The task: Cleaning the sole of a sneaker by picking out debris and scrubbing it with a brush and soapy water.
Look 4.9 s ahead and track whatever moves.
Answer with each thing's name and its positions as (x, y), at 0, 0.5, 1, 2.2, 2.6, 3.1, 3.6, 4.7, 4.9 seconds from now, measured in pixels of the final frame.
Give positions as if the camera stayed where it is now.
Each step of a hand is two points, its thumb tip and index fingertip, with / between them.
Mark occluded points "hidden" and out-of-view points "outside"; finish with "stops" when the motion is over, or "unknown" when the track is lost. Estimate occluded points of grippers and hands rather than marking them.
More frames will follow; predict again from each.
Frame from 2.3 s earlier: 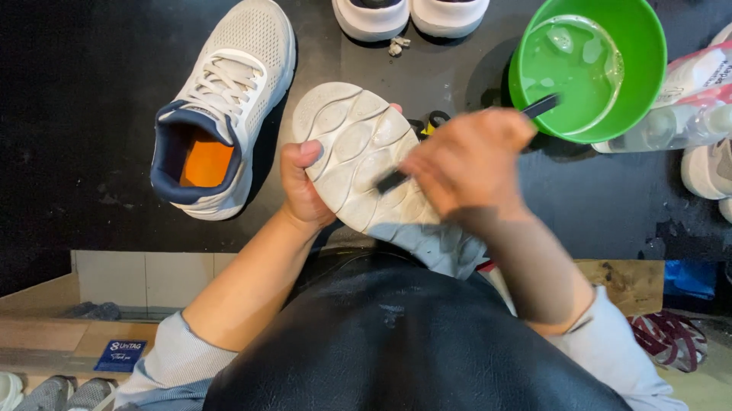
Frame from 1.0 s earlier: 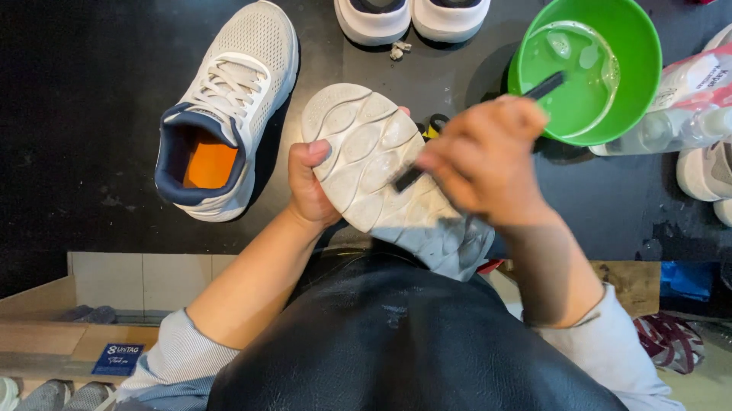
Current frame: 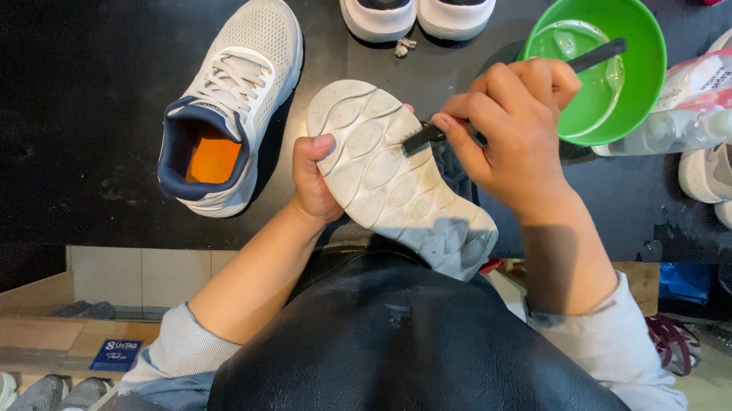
thin black brush: (514, 96) (433, 98) (446, 88) (484, 80) (478, 112) (477, 112) (454, 142) (493, 105) (465, 135)
right hand: (435, 109)/(450, 116) (368, 156)/(390, 151) (383, 126)/(410, 127) (414, 102)/(437, 109) (414, 127)/(423, 133) (414, 129)/(423, 133) (382, 175)/(404, 169) (422, 123)/(442, 126) (388, 167)/(409, 163)

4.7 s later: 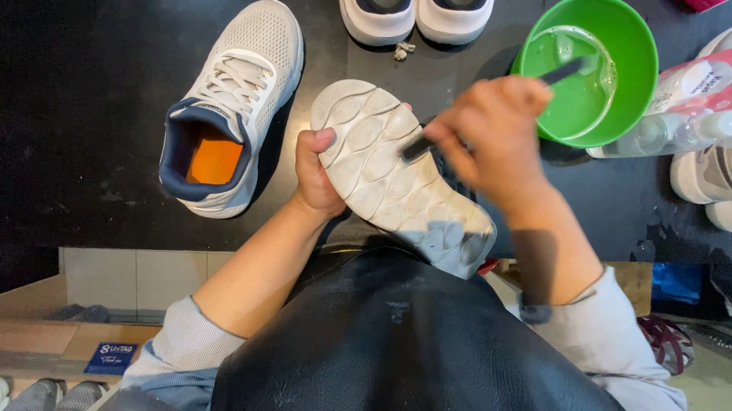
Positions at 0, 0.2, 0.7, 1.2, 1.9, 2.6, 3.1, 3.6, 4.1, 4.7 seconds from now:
thin black brush: (493, 108) (467, 138) (501, 96) (434, 109) (492, 74) (477, 78) (428, 109) (486, 77) (453, 132) (472, 135)
left hand: (325, 134)/(385, 99) (325, 131)/(378, 99) (330, 134)/(387, 101) (334, 131)/(377, 105) (338, 132)/(382, 104) (340, 135)/(384, 104) (341, 135)/(382, 115) (335, 138)/(377, 109) (334, 137)/(379, 105) (334, 140)/(385, 104)
right hand: (424, 125)/(444, 129) (391, 169)/(411, 165) (413, 119)/(439, 125) (372, 156)/(407, 148) (413, 74)/(453, 108) (403, 71)/(446, 105) (356, 133)/(398, 156) (423, 72)/(450, 102) (390, 121)/(419, 150) (409, 119)/(438, 147)

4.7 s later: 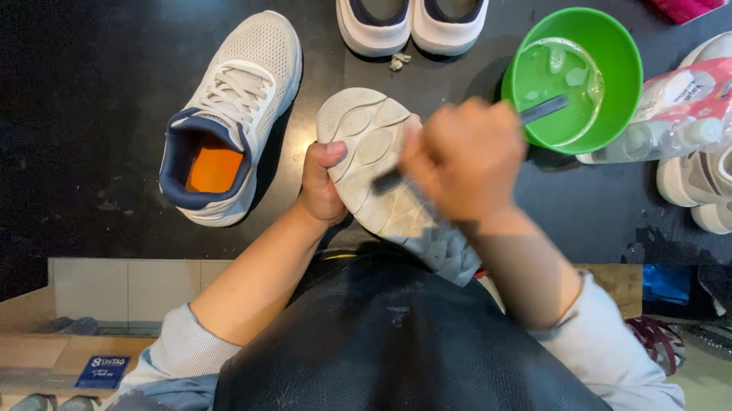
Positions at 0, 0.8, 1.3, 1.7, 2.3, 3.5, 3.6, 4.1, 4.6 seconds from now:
thin black brush: (470, 143) (459, 129) (495, 113) (450, 149) (492, 116) (449, 162) (487, 130) (459, 156) (483, 122)
left hand: (336, 147)/(385, 113) (337, 142)/(380, 116) (339, 143)/(383, 117) (343, 133)/(382, 114) (342, 137)/(379, 112) (337, 135)/(377, 110) (338, 137)/(377, 112) (334, 145)/(378, 115) (334, 148)/(372, 117)
right hand: (410, 127)/(437, 154) (406, 123)/(431, 150) (425, 101)/(452, 138) (401, 125)/(433, 161) (439, 97)/(462, 132) (389, 149)/(420, 183) (445, 108)/(466, 144) (401, 147)/(431, 171) (438, 105)/(459, 139)

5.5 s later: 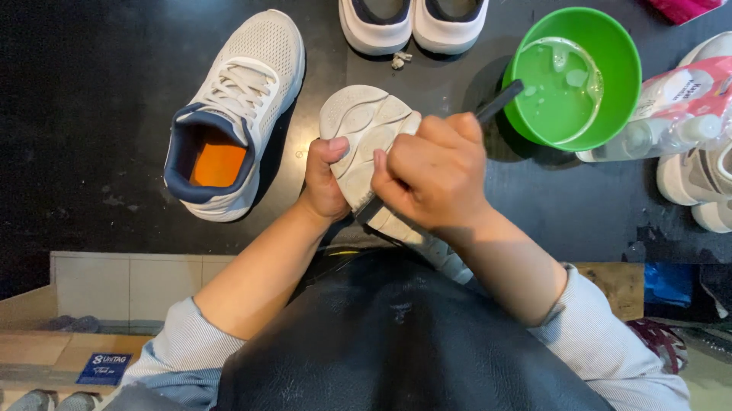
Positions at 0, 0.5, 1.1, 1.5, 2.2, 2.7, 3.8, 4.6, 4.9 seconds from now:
thin black brush: (440, 152) (496, 91) (493, 90) (515, 78) (481, 120) (517, 99) (449, 99) (480, 57) (466, 67)
right hand: (381, 148)/(413, 180) (444, 75)/(469, 104) (446, 73)/(469, 102) (464, 56)/(485, 92) (430, 105)/(459, 139) (474, 75)/(492, 109) (401, 119)/(418, 135) (438, 65)/(448, 73) (416, 76)/(434, 89)

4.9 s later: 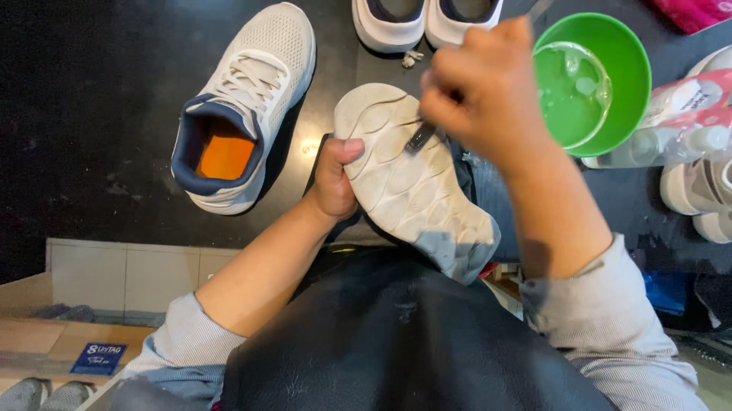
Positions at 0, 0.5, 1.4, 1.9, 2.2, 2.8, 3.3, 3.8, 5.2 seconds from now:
thin black brush: (480, 72) (514, 87) (474, 140) (509, 126) (508, 126) (471, 158) (502, 149) (461, 169) (447, 154)
left hand: (355, 145)/(396, 117) (350, 148)/(392, 120) (356, 137)/(393, 118) (357, 137)/(389, 116) (357, 134)/(389, 115) (359, 124)/(391, 111) (358, 124)/(389, 111) (361, 120)/(392, 111) (358, 134)/(399, 116)
right hand: (429, 79)/(447, 92) (459, 74)/(487, 105) (428, 126)/(454, 161) (459, 104)/(483, 144) (464, 107)/(485, 142) (420, 149)/(448, 185) (449, 133)/(472, 175) (402, 165)/(431, 198) (385, 156)/(414, 182)

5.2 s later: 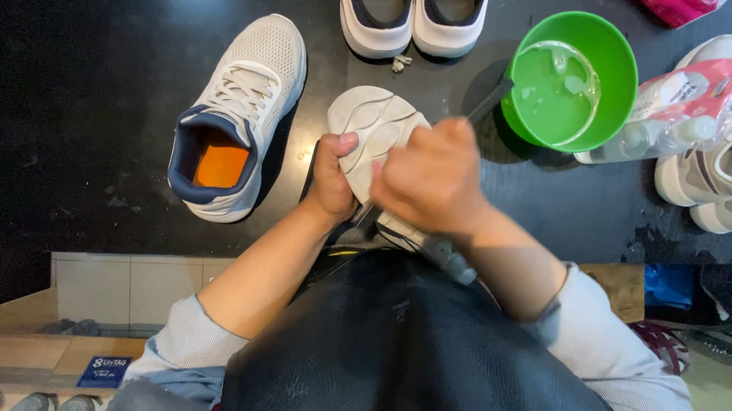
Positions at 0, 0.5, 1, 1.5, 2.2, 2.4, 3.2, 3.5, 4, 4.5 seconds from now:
thin black brush: (436, 154) (490, 100) (457, 123) (486, 121) (487, 142) (476, 155) (470, 138) (459, 151) (513, 101) (445, 156)
left hand: (349, 138)/(389, 119) (349, 146)/(384, 123) (350, 146)/(389, 126) (350, 145)/(388, 119) (349, 142)/(381, 122) (348, 139)/(383, 122) (347, 141)/(380, 123) (346, 152)/(387, 126) stops
right hand: (375, 158)/(405, 183) (432, 91)/(454, 129) (396, 129)/(421, 159) (443, 106)/(464, 140) (446, 121)/(466, 158) (429, 133)/(454, 172) (424, 120)/(449, 157) (410, 136)/(438, 170) (467, 84)/(484, 120) (388, 157)/(412, 187)

